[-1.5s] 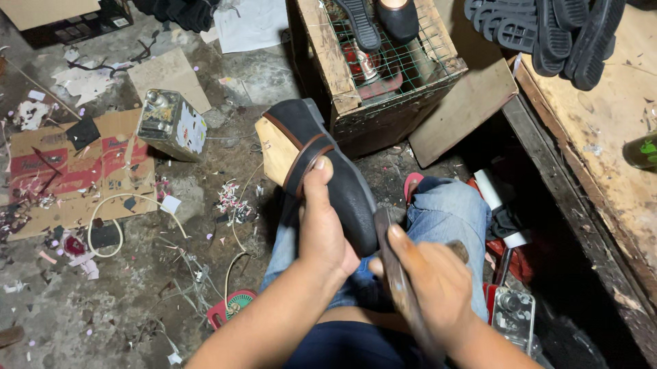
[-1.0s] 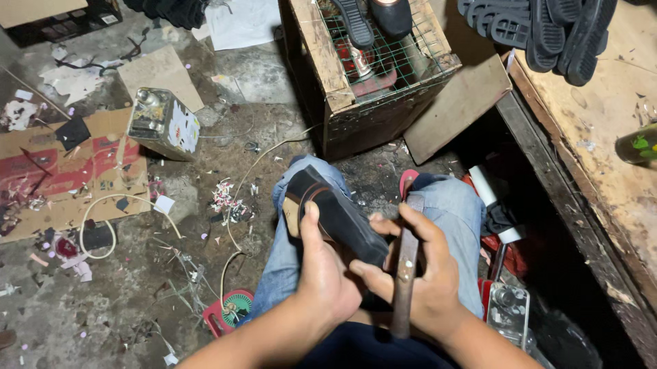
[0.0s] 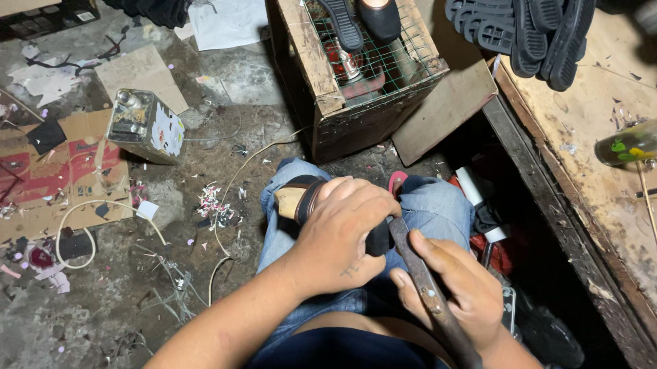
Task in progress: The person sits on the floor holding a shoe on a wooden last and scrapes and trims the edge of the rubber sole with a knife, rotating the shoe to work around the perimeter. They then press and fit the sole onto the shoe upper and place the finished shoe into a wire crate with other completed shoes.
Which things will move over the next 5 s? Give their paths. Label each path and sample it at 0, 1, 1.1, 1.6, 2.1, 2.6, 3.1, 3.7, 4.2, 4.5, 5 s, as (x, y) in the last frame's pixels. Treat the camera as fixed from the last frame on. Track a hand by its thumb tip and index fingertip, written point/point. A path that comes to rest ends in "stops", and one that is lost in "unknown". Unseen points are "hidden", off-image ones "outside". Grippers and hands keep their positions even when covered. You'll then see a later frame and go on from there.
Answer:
black strap shoe with rubber sole on wooden last: (331, 210) (329, 211) (329, 211) (265, 158) (377, 248) (391, 258) (383, 252) (407, 212) (377, 197) (347, 204) (352, 216)
cobbler's hammer with wooden handle: (429, 292) (447, 292) (437, 277) (429, 292) (444, 291) (461, 289) stops
left hand: (378, 249)/(393, 213) (383, 254)/(396, 215) (384, 257)/(401, 202) (262, 146)/(224, 104) (313, 161)/(340, 129) (356, 211)/(361, 145) (348, 156)/(352, 145) (386, 259)/(359, 165) (356, 250)/(364, 188) (320, 213)/(362, 197) (321, 197)/(366, 195)
right hand: (395, 271)/(414, 229) (398, 267)/(401, 223) (393, 254)/(399, 213) (427, 295)/(439, 257) (446, 302)/(395, 257) (404, 323)/(398, 264) (406, 306)/(389, 261) (436, 272)/(404, 230) (389, 306)/(413, 245) (413, 285)/(417, 245) (411, 280)/(411, 251)

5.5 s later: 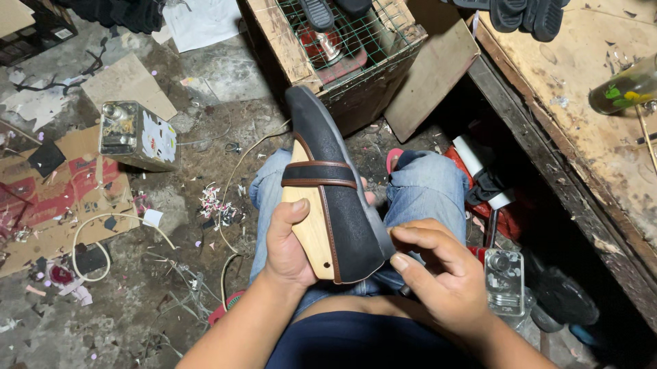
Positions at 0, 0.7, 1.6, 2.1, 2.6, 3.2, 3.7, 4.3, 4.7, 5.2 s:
black strap shoe with rubber sole on wooden last: (328, 195) (323, 190) (370, 192) (369, 191) (373, 185) (366, 184) stops
cobbler's hammer with wooden handle: hidden hidden (475, 290) (440, 267) (429, 267) (419, 272) (415, 275) (426, 270) (418, 257) (432, 269)
left hand: (304, 204)/(345, 171) (299, 210)/(342, 169) (358, 205)/(375, 200) (358, 206)/(377, 202) (359, 204)/(380, 200) (353, 198)/(372, 194) (352, 196)/(370, 191) (354, 190)/(373, 182) (353, 187)/(374, 181) (352, 206)/(372, 192)
right hand: (400, 264)/(395, 236) (397, 269)/(393, 241) (446, 293)/(456, 277) (402, 265)/(424, 264) (398, 263)/(416, 261) (389, 258)/(414, 262) (392, 264)/(406, 264) (394, 252)/(420, 259) (400, 261)/(409, 256) (402, 261)/(424, 262)

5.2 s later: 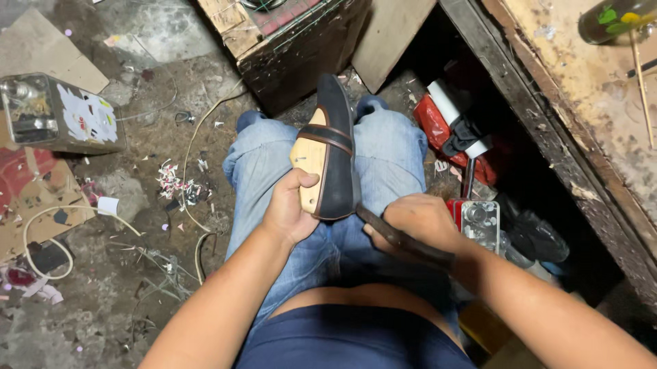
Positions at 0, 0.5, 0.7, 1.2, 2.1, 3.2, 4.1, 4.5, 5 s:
black strap shoe with rubber sole on wooden last: (326, 151) (337, 143) (335, 144) (337, 142) (245, 136) (254, 199) (256, 251) (232, 269) (278, 270)
cobbler's hammer with wooden handle: (403, 238) (400, 222) (407, 218) (406, 211) (398, 238) hidden hidden (390, 243) (467, 278)
left hand: (313, 176)/(336, 157) (319, 182)/(336, 155) (318, 182)/(337, 157) (321, 179)/(341, 157) (223, 172)/(263, 120) (219, 225)/(271, 177) (240, 317)/(191, 214) (264, 316)/(257, 225) (298, 311)/(302, 231)
right hand: (372, 231)/(396, 230) (367, 221)/(392, 222) (368, 218)/(391, 217) (368, 210)/(393, 214) (388, 245)/(415, 235) (344, 244)/(338, 199) (296, 279)/(281, 195) (390, 262)/(401, 216) (427, 293)/(421, 229)

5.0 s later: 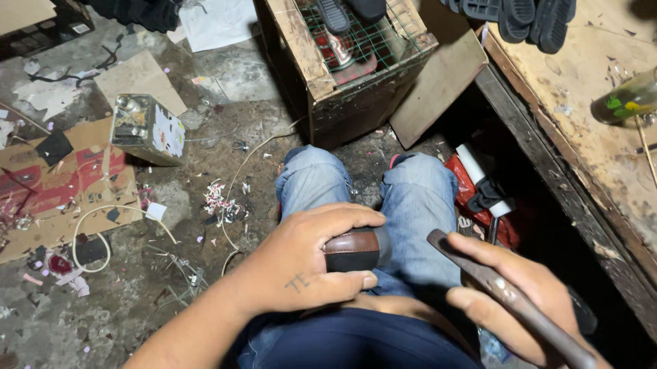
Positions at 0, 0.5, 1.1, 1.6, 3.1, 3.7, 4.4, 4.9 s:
black strap shoe with rubber sole on wooden last: (354, 249) (360, 252) (364, 249) (343, 227) (322, 204) (325, 207) (334, 210) (333, 209)
cobbler's hammer with wooden handle: (503, 292) (484, 303) (467, 278) (443, 236) (397, 177) (396, 178) (401, 182) (397, 187)
left hand: (366, 285)/(377, 221) (369, 283)/(385, 230) (377, 264)/(387, 223) (355, 207)/(371, 185) (332, 163)/(347, 157) (338, 162)/(350, 159) (348, 160)/(357, 157) (349, 158)/(358, 154)
right hand: (465, 306)/(462, 247) (426, 302)/(420, 252) (410, 274)/(398, 242) (400, 232)/(392, 196) (368, 190)/(358, 166) (367, 187)/(357, 163) (375, 195)/(366, 172) (370, 194)/(364, 171)

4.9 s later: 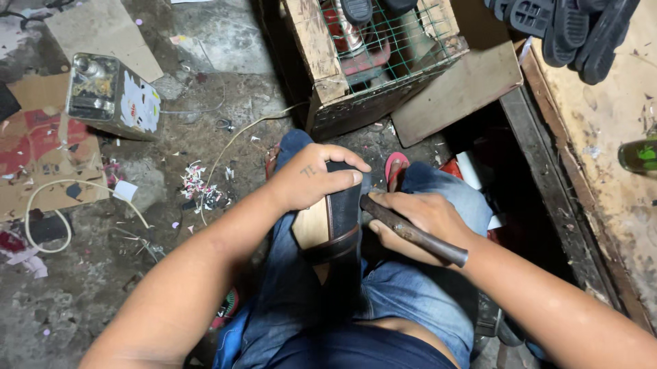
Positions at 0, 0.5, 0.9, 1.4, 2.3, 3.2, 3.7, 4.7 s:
black strap shoe with rubber sole on wooden last: (332, 234) (332, 231) (330, 230) (328, 224) (335, 256) (392, 277) (414, 312) (415, 251)
cobbler's hammer with wooden handle: (413, 232) (404, 243) (406, 255) (391, 258) (431, 290) (428, 288) stops
left hand: (356, 178)/(365, 172) (356, 176)/(364, 169) (350, 178)/(359, 170) (350, 170)/(358, 162) (276, 171)/(286, 135) (390, 273)/(371, 200) (437, 338)/(441, 280) (344, 267)/(348, 203)
right hand: (377, 226)/(373, 199) (370, 232)/(368, 205) (376, 247)/(368, 220) (361, 240)/(358, 211) (434, 299)/(451, 267) (461, 336)/(433, 293) (454, 307)/(472, 256) (508, 249)/(467, 228)

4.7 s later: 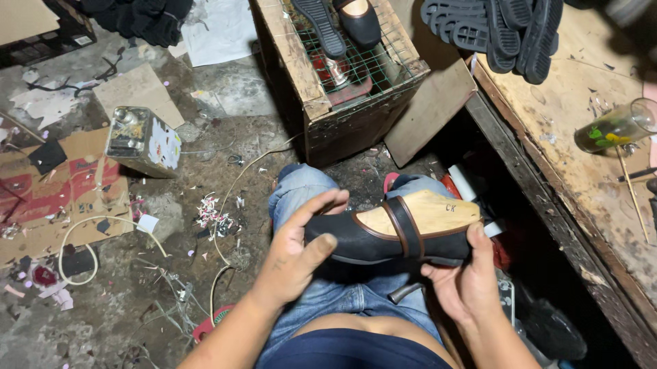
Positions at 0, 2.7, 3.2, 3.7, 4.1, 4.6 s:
unsoled black shoe with pink underside on wooden last: hidden hidden hidden hidden (394, 160) (377, 182)

